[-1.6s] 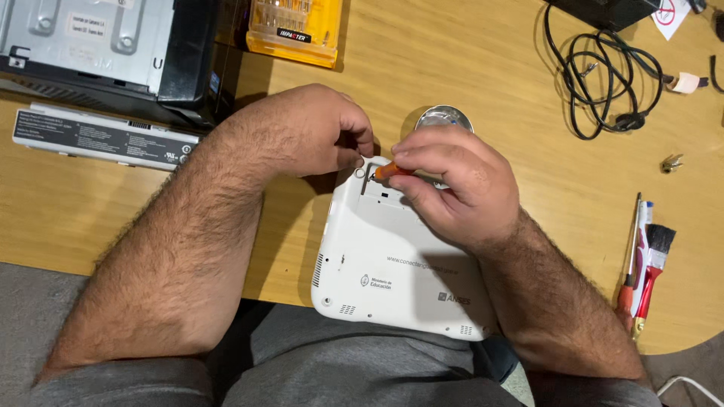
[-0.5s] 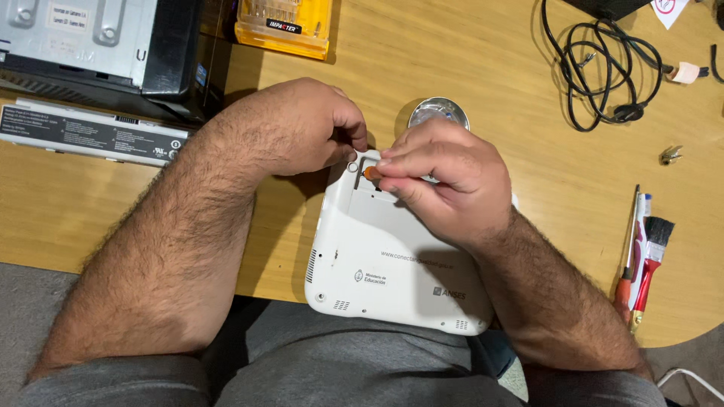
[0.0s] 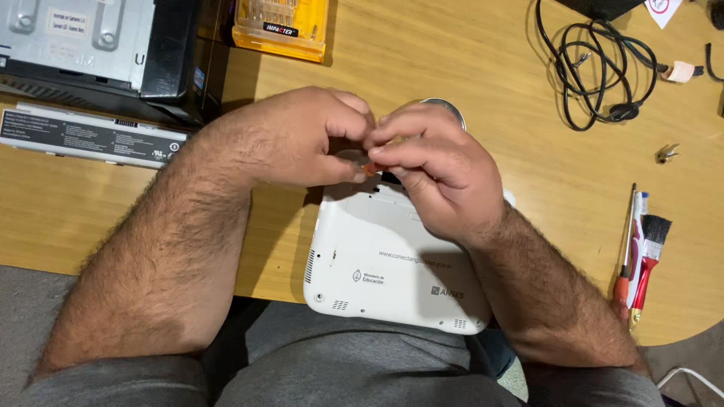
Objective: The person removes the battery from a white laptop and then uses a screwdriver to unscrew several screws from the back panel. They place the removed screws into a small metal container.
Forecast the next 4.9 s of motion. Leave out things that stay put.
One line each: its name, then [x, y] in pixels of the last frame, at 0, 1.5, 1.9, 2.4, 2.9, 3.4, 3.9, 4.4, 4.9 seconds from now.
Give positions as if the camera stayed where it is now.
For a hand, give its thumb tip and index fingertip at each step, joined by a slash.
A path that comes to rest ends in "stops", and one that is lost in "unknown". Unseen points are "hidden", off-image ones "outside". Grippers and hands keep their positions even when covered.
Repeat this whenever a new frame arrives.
orange and red screwdriver: [371, 167] [380, 171] [376, 169] [377, 166] [383, 163] [381, 166] [383, 162] stops
left hand: [365, 180]/[365, 166] [372, 203]/[371, 157] [328, 136]/[339, 133] [336, 159]/[343, 152] [334, 154]/[348, 155] [376, 186]/[382, 164] [377, 176]/[372, 169] [376, 179]/[371, 165] [373, 183]/[370, 157]
right hand: [388, 161]/[374, 158] [384, 182]/[388, 163] [406, 155]/[380, 155] [398, 157]/[385, 151] [396, 159]/[389, 140] [394, 168]/[379, 154] [393, 161]/[380, 148] [393, 162]/[387, 150] [392, 163]/[391, 138]

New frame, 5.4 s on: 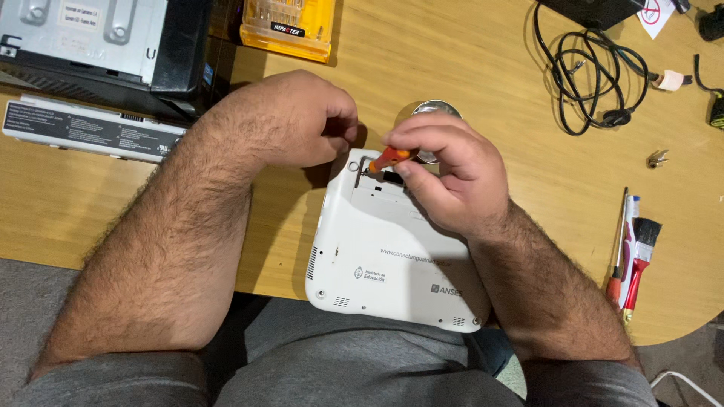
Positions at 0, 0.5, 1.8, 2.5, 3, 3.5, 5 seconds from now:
orange and red screwdriver: [389, 158] [390, 160] [385, 164] [428, 140] [460, 132] [588, 151] [509, 191]
left hand: [337, 147]/[345, 147] [337, 152]/[348, 154] [340, 155]/[350, 154] [371, 176]/[385, 147] [389, 153]/[389, 150] [435, 130]/[443, 117] [382, 162]/[394, 163]
right hand: [399, 159]/[394, 140] [407, 155]/[393, 142] [392, 160]/[391, 150] [442, 136]/[452, 121] [479, 134]/[493, 116] [605, 147]/[629, 135] [497, 194]/[516, 183]

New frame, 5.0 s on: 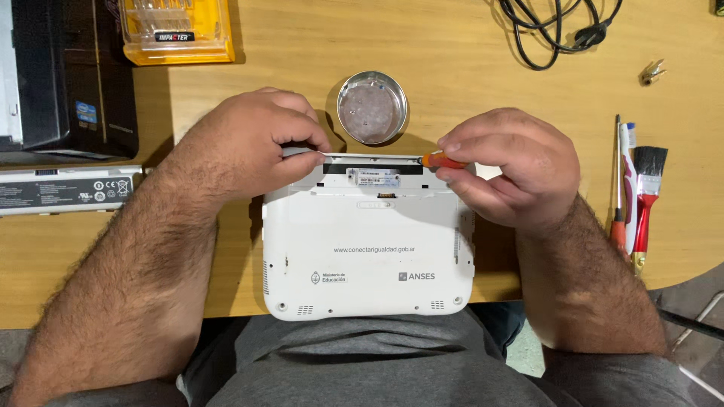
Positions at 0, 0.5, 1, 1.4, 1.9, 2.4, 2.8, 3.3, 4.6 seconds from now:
right hand: [433, 166]/[447, 150] [428, 177]/[451, 147] [442, 160]/[460, 143] [454, 168]/[448, 132] [440, 161]/[447, 147] [443, 165]/[456, 144] [457, 155]/[447, 153] [456, 151]/[445, 154] [439, 168]/[437, 154]

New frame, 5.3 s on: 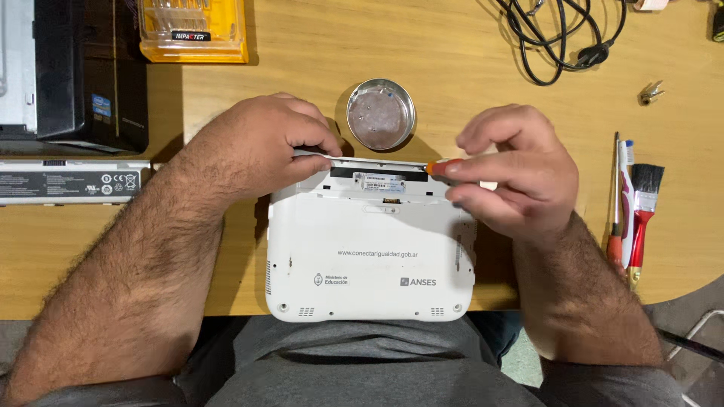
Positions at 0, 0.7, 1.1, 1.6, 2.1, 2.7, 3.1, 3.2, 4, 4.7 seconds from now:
orange and red screwdriver: [445, 168] [443, 166] [445, 166] [447, 165] [445, 165] [454, 165] [475, 142] [475, 138] [471, 136] [469, 135]
left hand: [327, 161]/[337, 158] [327, 161]/[337, 158] [328, 161]/[336, 158] [327, 161]/[337, 158] [327, 161]/[336, 158] [326, 164]/[338, 157] [353, 184]/[363, 157] [363, 198]/[378, 164] [387, 208]/[403, 136] [387, 204]/[403, 136]
right hand: [447, 192]/[453, 170] [481, 167]/[453, 163] [466, 167]/[449, 158] [475, 161]/[456, 155] [464, 175]/[455, 160] [453, 170]/[459, 147] [486, 146]/[503, 126] stops

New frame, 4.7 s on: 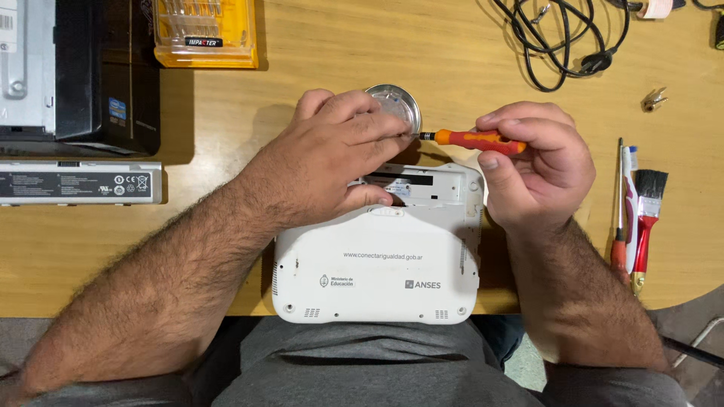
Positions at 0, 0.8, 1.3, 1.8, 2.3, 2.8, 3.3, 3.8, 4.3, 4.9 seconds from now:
orange and red screwdriver: [473, 139] [469, 146] [420, 172] [413, 169] [408, 163] [407, 174] [401, 171] [402, 167] [405, 169] [411, 168]
left hand: [391, 206]/[408, 140] [327, 144]/[337, 135] [324, 156]/[342, 157] [316, 154]/[338, 159] [320, 156]/[338, 161] [321, 156]/[338, 159] [320, 157]/[338, 160] [321, 156]/[340, 158] stops
right hand: [486, 147]/[507, 128] [478, 155]/[494, 128] [419, 185]/[437, 168] [410, 186]/[428, 169] [416, 166]/[423, 157] [414, 186]/[425, 174] [419, 172]/[409, 172] [422, 164]/[418, 164] [419, 171]/[422, 161] [429, 166]/[428, 151]

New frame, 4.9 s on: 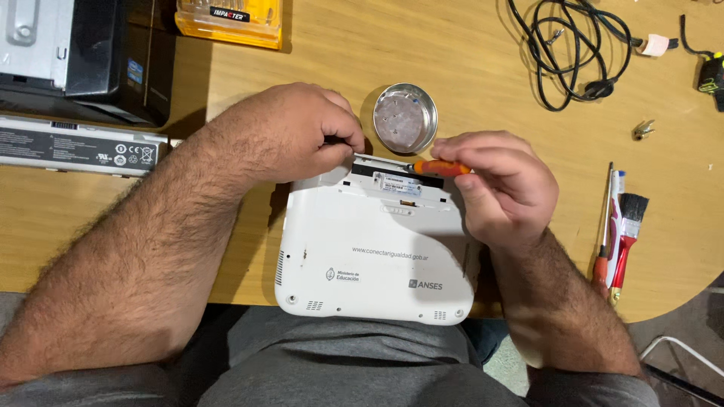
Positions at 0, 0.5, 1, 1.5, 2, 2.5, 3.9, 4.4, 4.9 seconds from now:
left hand: [346, 151]/[359, 152] [341, 148]/[359, 151] [344, 150]/[358, 152] [341, 150]/[359, 153] [342, 151]/[358, 153] [342, 150]/[358, 153] [350, 149]/[346, 153] stops
right hand: [459, 169]/[460, 154] [470, 165]/[457, 164] [469, 173]/[454, 164] [467, 176]/[453, 164] [440, 192]/[449, 176] [443, 183]/[453, 172] [454, 178]/[455, 165] [465, 171]/[451, 165] [462, 180]/[452, 167]

